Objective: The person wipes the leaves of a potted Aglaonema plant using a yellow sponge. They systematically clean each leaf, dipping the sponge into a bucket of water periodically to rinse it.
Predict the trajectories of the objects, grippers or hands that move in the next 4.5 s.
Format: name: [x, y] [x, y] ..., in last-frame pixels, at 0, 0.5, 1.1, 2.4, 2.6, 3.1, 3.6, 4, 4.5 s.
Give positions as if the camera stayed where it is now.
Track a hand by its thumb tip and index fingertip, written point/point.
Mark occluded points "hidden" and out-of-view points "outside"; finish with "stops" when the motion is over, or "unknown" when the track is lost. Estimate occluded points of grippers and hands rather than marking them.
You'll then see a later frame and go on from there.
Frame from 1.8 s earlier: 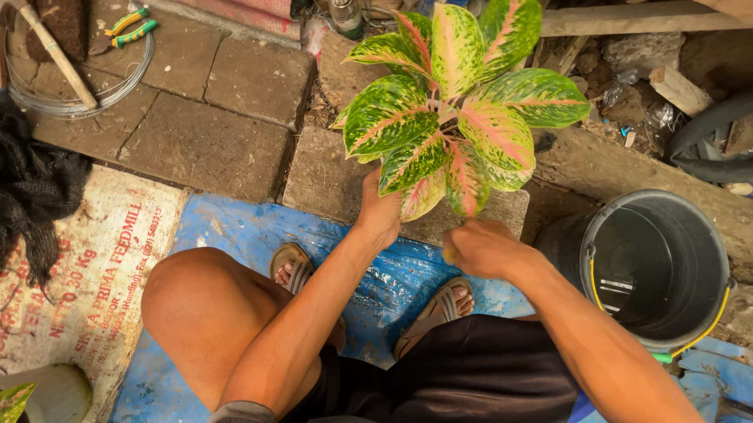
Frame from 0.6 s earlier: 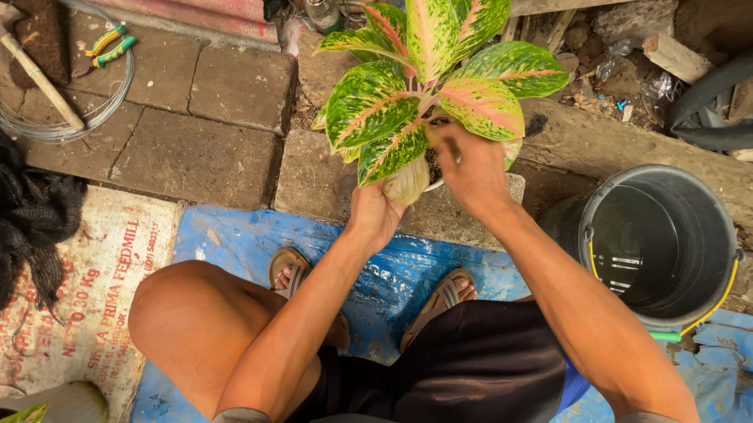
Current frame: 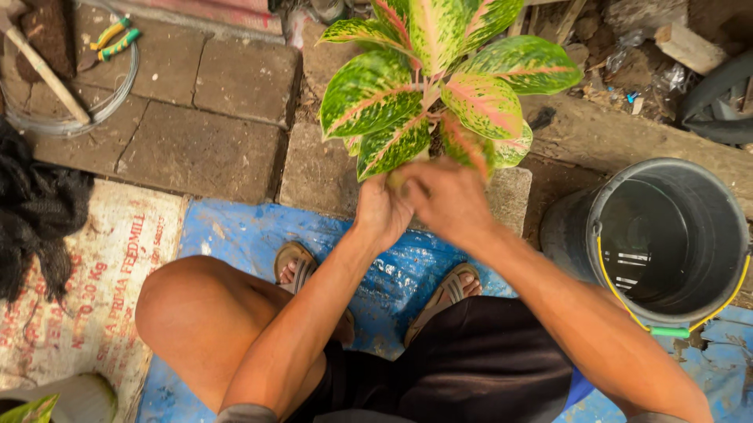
yellow sponge: [398, 183] [417, 208] [400, 186] [421, 216] [505, 240] [568, 176] [520, 200] [488, 205] [469, 204]
left hand: [393, 167]/[414, 157] [389, 170]/[413, 157] [390, 170]/[414, 167] [387, 164]/[410, 161] [424, 182]/[422, 174] [437, 176]/[430, 168] [437, 179]/[426, 158] [419, 184]/[392, 139] [409, 181]/[398, 174]
right hand: [410, 184]/[402, 177] [430, 211]/[424, 205] [411, 194]/[407, 180] [423, 218]/[432, 218] [517, 243]/[499, 229] [588, 176]/[576, 161] [531, 198]/[519, 186] [487, 201]/[484, 190] [455, 173]/[451, 135]

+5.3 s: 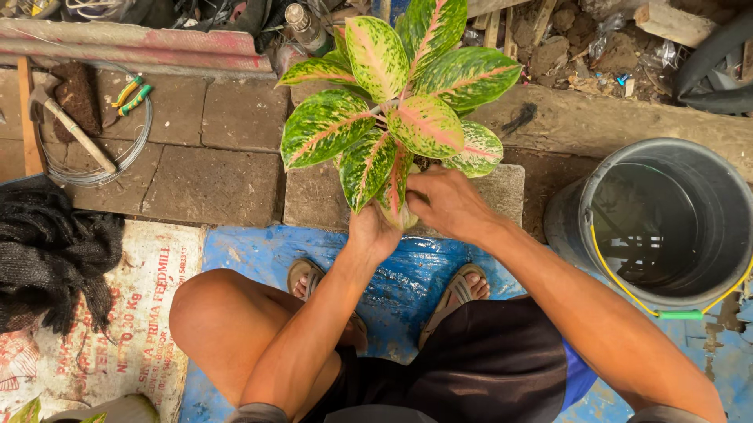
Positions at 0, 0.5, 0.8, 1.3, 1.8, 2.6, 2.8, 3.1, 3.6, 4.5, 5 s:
yellow sponge: [409, 217] [395, 223] [447, 211] [457, 207] [524, 179] [473, 194] [474, 193] [472, 204] hidden hidden hidden
left hand: [374, 178]/[395, 168] [373, 173]/[388, 166] [385, 177]/[392, 167] [389, 196]/[380, 170] [394, 208]/[394, 183] [400, 203]/[398, 181] [395, 208]/[394, 186] [383, 211]/[389, 191] [373, 178]/[387, 166] [356, 172]/[377, 155] [357, 170]/[377, 154]
right hand: [411, 200]/[407, 194] [410, 225]/[402, 218] [451, 204]/[455, 201] [460, 200]/[472, 194] [531, 173]/[509, 154] [476, 187]/[454, 176] [477, 184]/[456, 174] [470, 198]/[455, 187] [411, 173]/[407, 155] [409, 185]/[409, 183] [400, 199]/[401, 198]

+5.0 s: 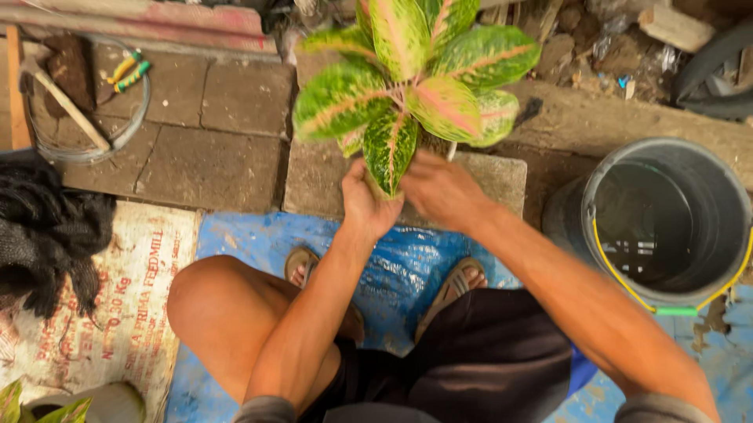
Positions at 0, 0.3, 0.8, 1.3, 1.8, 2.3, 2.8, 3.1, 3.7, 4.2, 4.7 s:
yellow sponge: hidden hidden hidden [382, 195] [383, 182] [381, 180] [384, 177] [386, 175] [390, 170] [390, 191] [384, 182]
left hand: [370, 155]/[391, 140] [373, 158]/[395, 142] [371, 154]/[396, 140] [377, 157]/[397, 151] [377, 150]/[400, 146] [376, 152]/[392, 153] [373, 156]/[395, 140] [378, 157]/[400, 143] [381, 159]/[402, 147] [380, 154]/[400, 126] [377, 158]/[397, 137]
right hand: [415, 186]/[417, 185] [411, 190]/[407, 181] [406, 201]/[394, 193] [396, 199]/[390, 188] [399, 189]/[395, 180] [397, 188]/[388, 179] [414, 192]/[417, 190] [417, 174]/[422, 169] [404, 176]/[398, 159] [400, 196]/[392, 181] [396, 192]/[392, 177]

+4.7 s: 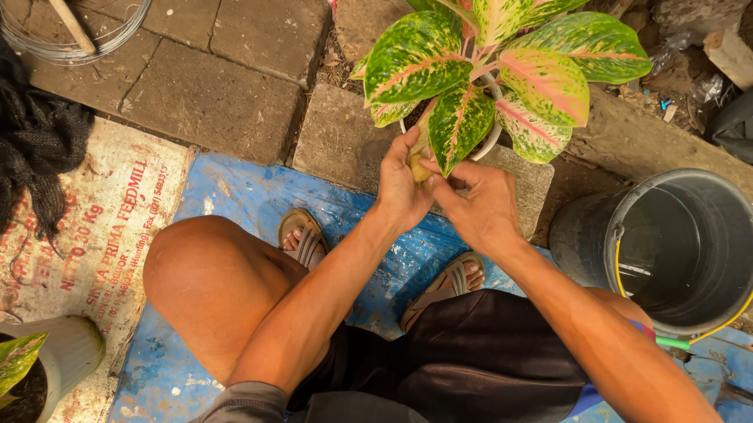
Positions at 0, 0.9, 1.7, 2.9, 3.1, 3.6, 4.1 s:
yellow sponge: [421, 168] [476, 175] [500, 177] hidden hidden [502, 210] [531, 198]
left hand: [412, 138]/[438, 119] [400, 125]/[424, 121] [426, 132]/[435, 111] [424, 144]/[443, 139] [423, 148]/[444, 141] [422, 172]/[421, 128] [431, 190]/[446, 164]
right hand: [434, 181]/[431, 163] [465, 146]/[461, 144] [489, 150]/[482, 147] [456, 167]/[454, 159] [440, 191]/[435, 180] [508, 207]/[499, 193] [537, 199]/[526, 178]

